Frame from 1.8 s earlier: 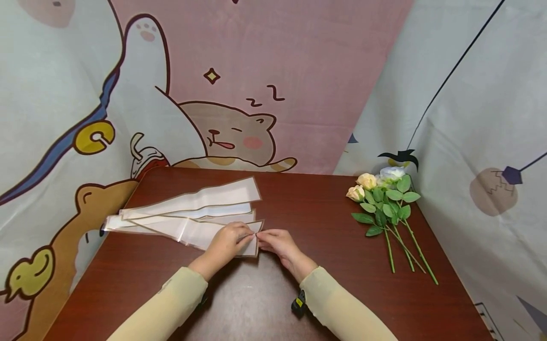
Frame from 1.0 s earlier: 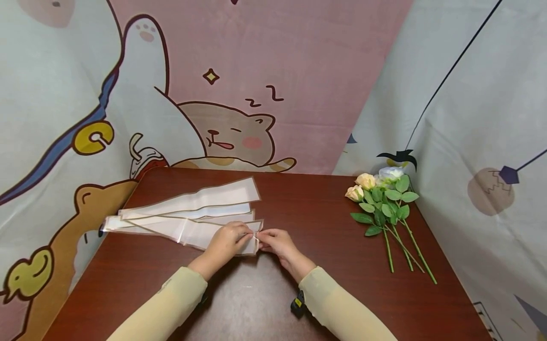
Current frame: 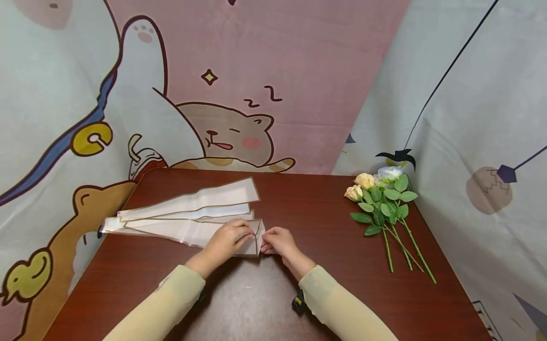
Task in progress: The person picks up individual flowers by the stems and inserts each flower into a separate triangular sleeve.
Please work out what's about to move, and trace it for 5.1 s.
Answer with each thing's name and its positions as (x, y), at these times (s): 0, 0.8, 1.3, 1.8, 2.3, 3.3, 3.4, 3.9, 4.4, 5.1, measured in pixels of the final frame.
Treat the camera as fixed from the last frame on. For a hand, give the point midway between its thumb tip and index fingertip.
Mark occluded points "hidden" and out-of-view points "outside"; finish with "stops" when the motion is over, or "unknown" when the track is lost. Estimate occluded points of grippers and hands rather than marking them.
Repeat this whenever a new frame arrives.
peach rose with leafy stem: (376, 217) (376, 217) (376, 217) (376, 217) (375, 218) (376, 195) (376, 191) (388, 188) (379, 203) (326, 221)
right hand: (264, 238) (268, 239) (344, 228) (391, 245) (392, 239) (387, 214) (384, 211) (373, 205) (353, 209) (303, 225)

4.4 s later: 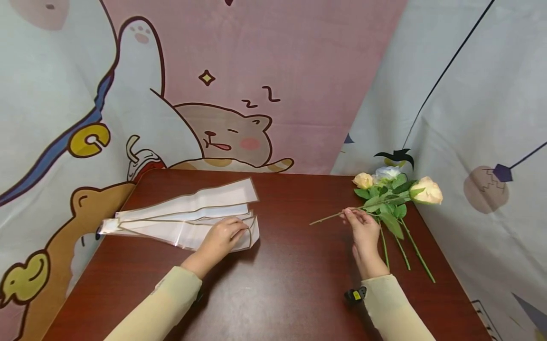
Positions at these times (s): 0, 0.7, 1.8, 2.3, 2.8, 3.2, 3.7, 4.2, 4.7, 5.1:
peach rose with leafy stem: (376, 203) (324, 220) (298, 221) (296, 222) (293, 223) (292, 223) (289, 224) (289, 224) (285, 225) (284, 224)
left hand: (249, 231) (253, 229) (259, 228) stops
right hand: (351, 209) (301, 225) (277, 224) (275, 225) stops

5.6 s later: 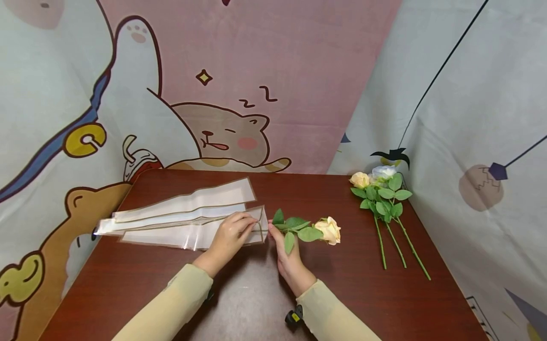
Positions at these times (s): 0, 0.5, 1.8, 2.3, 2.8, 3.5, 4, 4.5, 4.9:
peach rose with leafy stem: (284, 225) (283, 226) (278, 223) (278, 223) (273, 223) (273, 223) (268, 224) (271, 227) (272, 222)
right hand: (271, 223) (276, 223) (276, 223) (279, 223) (277, 224) (281, 226) (281, 227) (284, 227) (287, 224)

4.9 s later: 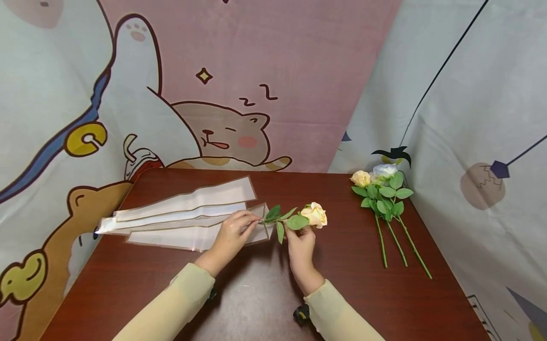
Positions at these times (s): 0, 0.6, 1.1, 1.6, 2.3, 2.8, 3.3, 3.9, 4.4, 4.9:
peach rose with leafy stem: (273, 221) (265, 222) (262, 223) (263, 222) (261, 224) (257, 224) (254, 224) (251, 223) (243, 226) (232, 230)
right hand: (287, 223) (280, 223) (280, 225) (283, 224) (285, 226) (280, 223) (286, 221) (297, 214) (290, 220) (278, 227)

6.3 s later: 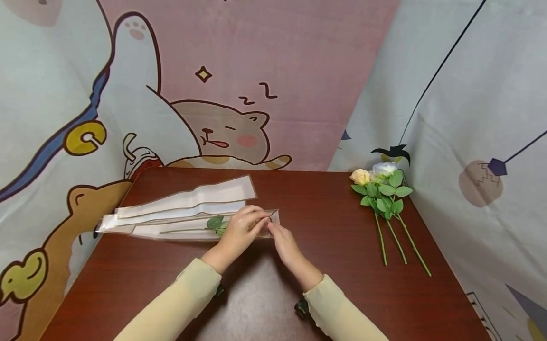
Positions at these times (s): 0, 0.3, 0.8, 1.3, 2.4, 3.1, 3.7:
peach rose with leafy stem: (219, 226) (218, 226) (219, 227) (220, 226) (225, 225) (250, 208) (269, 194)
clear pink triangular flower sleeve: (207, 227) (206, 227) (208, 228) (209, 227) (216, 227) (248, 208) (269, 196)
left hand: (272, 219) (271, 219) (272, 218) (273, 217) (237, 210) (255, 194) (256, 184)
right hand: (270, 224) (270, 225) (276, 244) (270, 238) (280, 230) (275, 218) (290, 188)

